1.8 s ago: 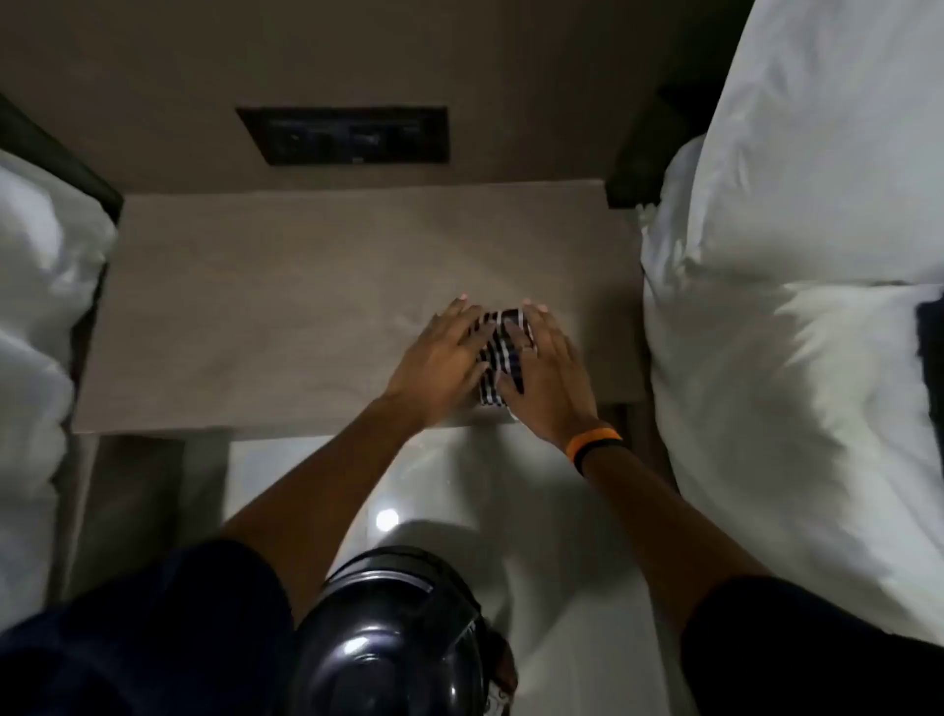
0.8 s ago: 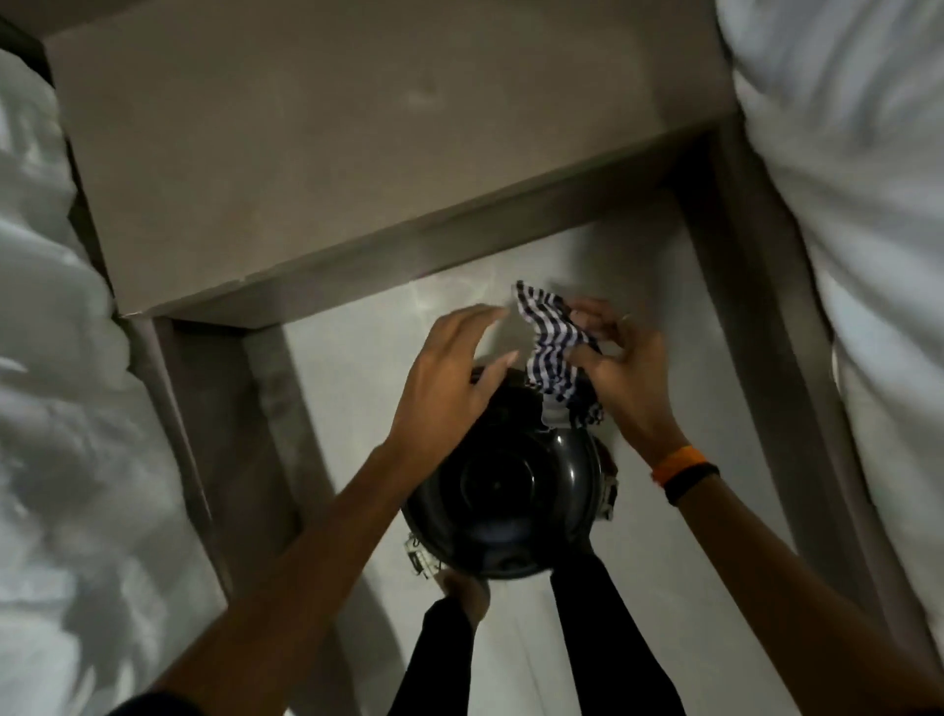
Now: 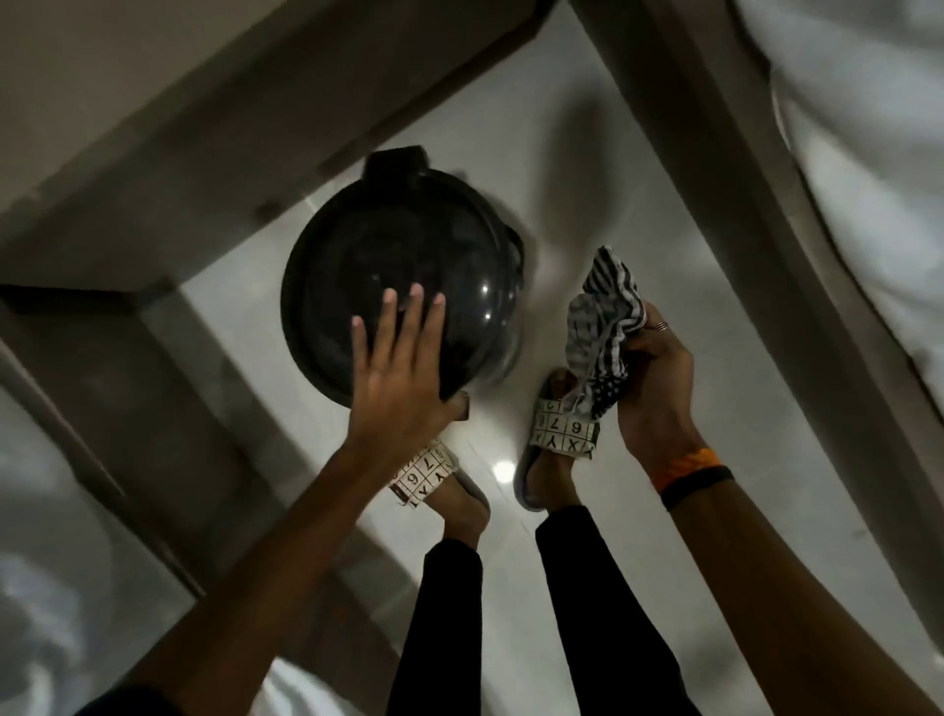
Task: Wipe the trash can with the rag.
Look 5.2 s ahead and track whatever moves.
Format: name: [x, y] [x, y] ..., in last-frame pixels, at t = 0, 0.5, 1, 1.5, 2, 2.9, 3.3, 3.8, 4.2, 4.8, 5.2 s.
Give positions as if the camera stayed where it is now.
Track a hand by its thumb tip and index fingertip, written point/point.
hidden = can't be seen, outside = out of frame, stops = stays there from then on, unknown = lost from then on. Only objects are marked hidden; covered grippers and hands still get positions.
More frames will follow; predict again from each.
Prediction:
black and white checkered rag: [605, 328] [421, 290] [496, 327] [432, 337] [392, 298] [472, 340] [425, 395] [442, 374] [534, 301] [437, 322] [504, 335]
dark gray pedal trash can with black lid: [406, 288] [495, 356] [474, 385] [447, 392] [445, 371] [424, 381] [427, 399] [424, 374] [447, 319] [493, 376] [495, 371]
left hand: [466, 392]/[429, 300] [419, 353]/[401, 305] [433, 404]/[421, 343] [400, 390]/[383, 340] [388, 359]/[368, 307] [373, 377]/[351, 321] [388, 388]/[374, 339] [373, 326]/[349, 287] [445, 297]/[390, 243] [433, 328]/[414, 290] [420, 372]/[409, 317]
right hand: [618, 353]/[600, 304] [443, 312]/[441, 275] [513, 328]/[502, 312] [442, 339]/[425, 317] [406, 292]/[395, 279] [486, 318]/[481, 315] [447, 396]/[446, 357] [450, 390]/[455, 343] [542, 294]/[542, 289] [448, 340]/[448, 304] [520, 335]/[522, 303]

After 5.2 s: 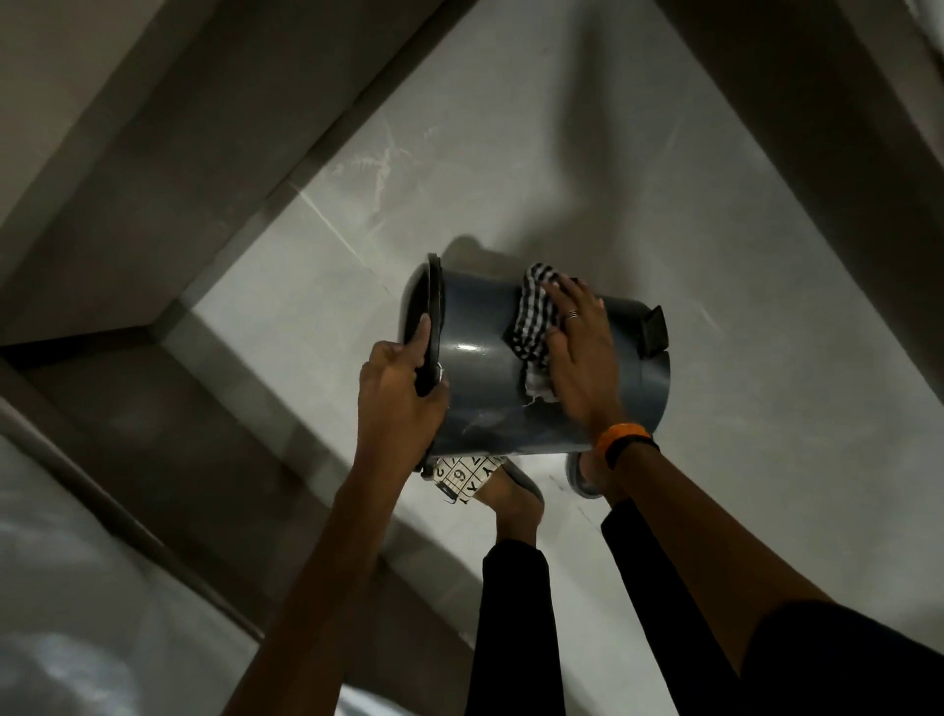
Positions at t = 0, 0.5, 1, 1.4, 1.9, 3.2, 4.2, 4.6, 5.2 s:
black and white checkered rag: [537, 325] [583, 340] [560, 360] [432, 332] [548, 291] [515, 268] [532, 270] [545, 260] [582, 293]
dark gray pedal trash can with black lid: [531, 366] [527, 362] [516, 363] [451, 362] [448, 334] [480, 286] [458, 276] [465, 261] [504, 247]
left hand: [444, 384]/[423, 322] [441, 356]/[418, 311] [418, 370]/[405, 336] [367, 361]/[336, 338] [429, 307]/[393, 284] [460, 244]/[381, 196] [428, 250]/[341, 168] [458, 257]/[343, 195] [449, 221]/[436, 154]
right hand: [556, 325]/[554, 282] [588, 373]/[599, 326] [555, 399]/[571, 347] [443, 366]/[425, 311] [557, 291]/[547, 260] [494, 345]/[510, 276] [526, 317]/[530, 262] [528, 308]/[542, 251] [576, 296]/[592, 272]

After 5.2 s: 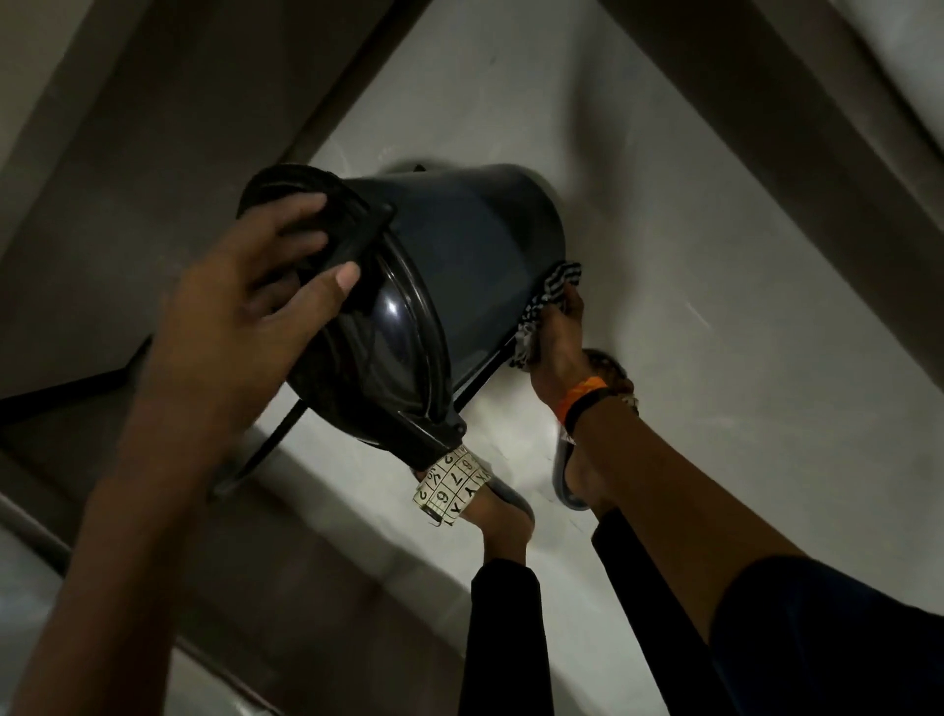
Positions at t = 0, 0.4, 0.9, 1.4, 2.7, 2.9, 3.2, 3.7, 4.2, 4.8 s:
black and white checkered rag: [543, 307] [525, 309] [521, 283] [402, 258] [515, 199] [448, 244] [449, 117] [391, 151] [447, 233] [554, 275]
dark gray pedal trash can with black lid: [413, 288] [396, 263] [379, 250] [344, 208] [364, 174] [351, 164] [331, 145] [345, 111] [299, 141] [343, 259]
left hand: [346, 269]/[328, 200] [363, 285]/[360, 215] [390, 415]/[394, 312] [362, 277]/[254, 130] [428, 277]/[327, 74] [397, 224]/[266, 112] [394, 175]/[273, 75] [367, 146]/[271, 65] [374, 235]/[287, 148] [479, 425]/[469, 345]
right hand: [535, 312]/[553, 284] [511, 300]/[534, 286] [519, 268]/[536, 259] [405, 324]/[394, 249] [483, 246]/[511, 188] [429, 284]/[444, 218] [455, 195]/[441, 126] [429, 212]/[405, 143] [447, 203]/[444, 185] [568, 287]/[550, 232]

